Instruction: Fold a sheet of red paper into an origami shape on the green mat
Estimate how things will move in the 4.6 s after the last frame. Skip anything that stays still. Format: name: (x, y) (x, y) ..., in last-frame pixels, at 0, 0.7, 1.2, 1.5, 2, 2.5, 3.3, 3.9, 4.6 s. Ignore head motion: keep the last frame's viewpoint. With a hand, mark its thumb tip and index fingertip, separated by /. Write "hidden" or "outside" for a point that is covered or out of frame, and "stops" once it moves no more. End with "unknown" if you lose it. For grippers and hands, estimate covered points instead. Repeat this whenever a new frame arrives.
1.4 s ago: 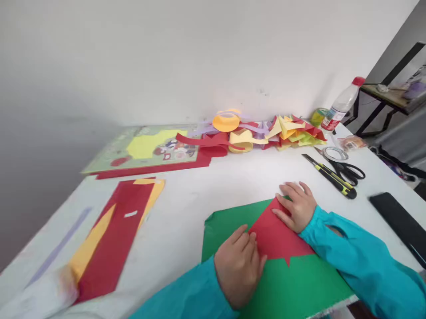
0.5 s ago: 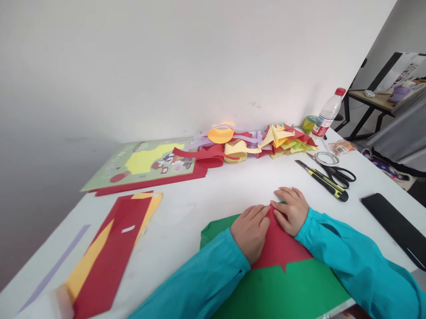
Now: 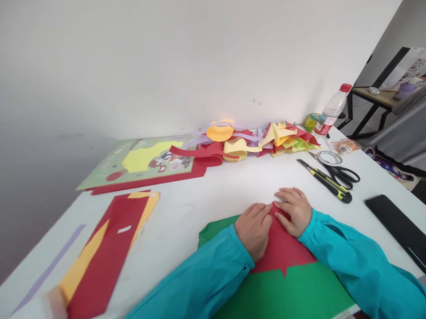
red origami paper: (280, 246) (282, 246) (279, 258) (280, 260) (281, 259) (278, 262) (279, 257) (276, 246) (276, 247)
left hand: (267, 228)/(273, 221) (268, 226)/(273, 220) (272, 221)/(267, 212) (275, 222)/(267, 212) (281, 221)/(275, 229) (282, 226)/(267, 237) (281, 232)/(274, 238) (276, 219)/(276, 224) (276, 219)/(276, 222)
right hand: (276, 213)/(273, 206) (277, 210)/(273, 204) (275, 209)/(272, 214) (274, 212)/(275, 217) (274, 211)/(274, 215) (272, 216)/(275, 218) (271, 211)/(278, 215) (274, 228)/(284, 224) (273, 229)/(287, 224)

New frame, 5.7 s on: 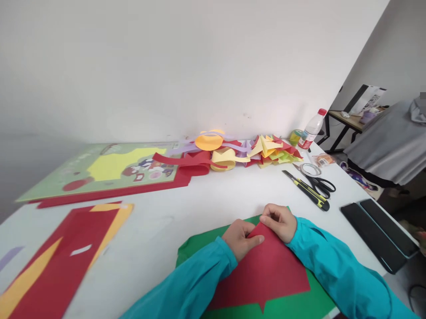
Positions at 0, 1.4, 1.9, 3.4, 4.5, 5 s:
red origami paper: (262, 268) (262, 264) (259, 261) (245, 233) (265, 276) (268, 273)
left hand: (265, 238)/(256, 248) (264, 235)/(260, 240) (261, 230)/(260, 233) (244, 207)/(242, 211) (267, 244)/(263, 252) (269, 238)/(257, 255)
right hand: (258, 218)/(264, 225) (262, 224)/(277, 232) (263, 226)/(280, 230) (275, 216)/(290, 221) (266, 224)/(274, 236) (265, 221)/(275, 231)

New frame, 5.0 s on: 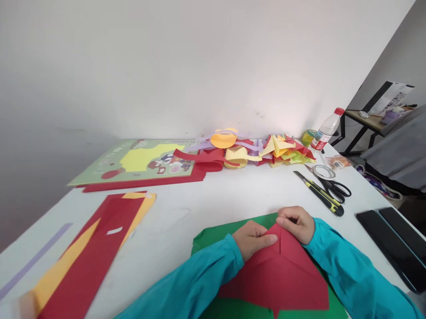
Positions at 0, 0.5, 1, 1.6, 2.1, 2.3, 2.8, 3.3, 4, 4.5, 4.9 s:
red origami paper: (278, 273) (282, 245) (273, 261) (274, 263) (275, 259) (275, 260) (277, 261) (275, 260) (272, 262) (280, 260) (278, 258)
left hand: (280, 237)/(267, 253) (259, 234)/(254, 255) (247, 234)/(245, 236) (267, 270)/(272, 256) (267, 270)/(272, 256) (266, 271)/(272, 254) (269, 266)/(273, 257) (277, 283)/(278, 263) (249, 313)/(242, 273) (281, 281)/(276, 255) (279, 279)/(275, 252)
right hand: (276, 221)/(285, 231) (284, 204)/(291, 214) (270, 215)/(279, 224) (268, 220)/(273, 218) (280, 245)/(275, 246) (284, 252)/(272, 244) (281, 241)/(272, 231) (269, 233)/(272, 230) (269, 234)/(271, 230) (269, 234)/(271, 229) (271, 233)/(270, 219)

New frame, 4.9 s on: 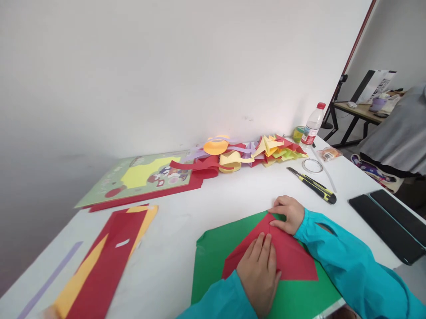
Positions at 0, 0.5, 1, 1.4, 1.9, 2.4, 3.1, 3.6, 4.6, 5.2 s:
red origami paper: (277, 249) (277, 251) (271, 253) (269, 253) (275, 255) (281, 257) (276, 248) (279, 257) (270, 218) (272, 204)
left hand: (280, 268)/(275, 244) (279, 281)/(275, 246) (251, 308)/(245, 268) (234, 274)/(235, 255) (274, 236)/(270, 225) (282, 237)/(280, 229) (277, 226)/(276, 217) (281, 231)/(279, 208) (260, 205)/(249, 191) (254, 197)/(251, 190)
right hand: (268, 227)/(266, 214) (268, 227)/(266, 213) (268, 227)/(265, 213) (267, 227)/(265, 213) (268, 226)/(270, 213) (276, 213)/(277, 215) (280, 217)/(275, 217) (278, 222)/(271, 224) (292, 187)/(281, 185) (282, 202)/(277, 196)

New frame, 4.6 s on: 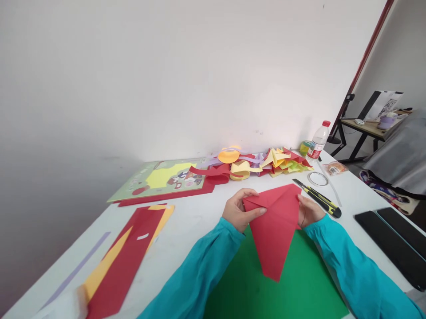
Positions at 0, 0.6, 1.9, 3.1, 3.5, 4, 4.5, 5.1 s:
red origami paper: (274, 223) (277, 211) (283, 215) (283, 219) (284, 221) (283, 216) (266, 204) (266, 222)
left hand: (267, 210)/(257, 197) (261, 203)/(258, 196) (268, 207)/(259, 204) (268, 209)/(258, 207) (268, 208)/(258, 206) (278, 213)/(275, 214) (263, 205)/(262, 207) (269, 213)/(260, 199)
right hand: (296, 197)/(286, 194) (286, 209)/(282, 204) (291, 206)/(291, 197) (298, 201)/(289, 206) (304, 196)/(291, 207) (287, 207)/(283, 208) (280, 214)/(284, 193) (284, 220)/(272, 210)

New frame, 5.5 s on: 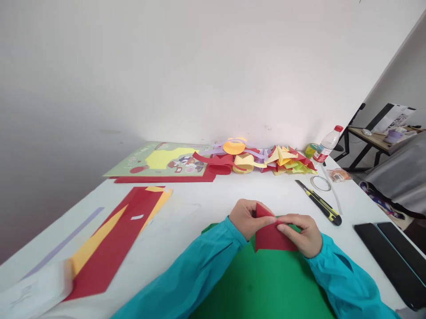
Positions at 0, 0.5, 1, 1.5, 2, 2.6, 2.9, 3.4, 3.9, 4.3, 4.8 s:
red origami paper: (272, 233) (274, 235) (276, 237) (274, 249) (275, 248) (279, 255) (280, 260) (278, 259) (278, 256) (278, 247) (275, 242)
left hand: (279, 219)/(274, 218) (280, 218)/(279, 222) (279, 211)/(277, 219) (276, 207)/(277, 223) (272, 200)/(272, 220) (282, 223)/(273, 232) (283, 218)/(271, 231) (285, 227)/(272, 230) (279, 212)/(267, 230) (273, 208)/(266, 220) (277, 215)/(271, 221)
right hand: (278, 227)/(273, 224) (279, 229)/(276, 229) (283, 225)/(278, 229) (279, 229)/(276, 239) (278, 227)/(276, 233) (281, 222)/(280, 229) (277, 229)/(280, 239) (277, 230)/(281, 240) (278, 230)/(278, 237) (278, 228)/(281, 238) (280, 227)/(280, 234)

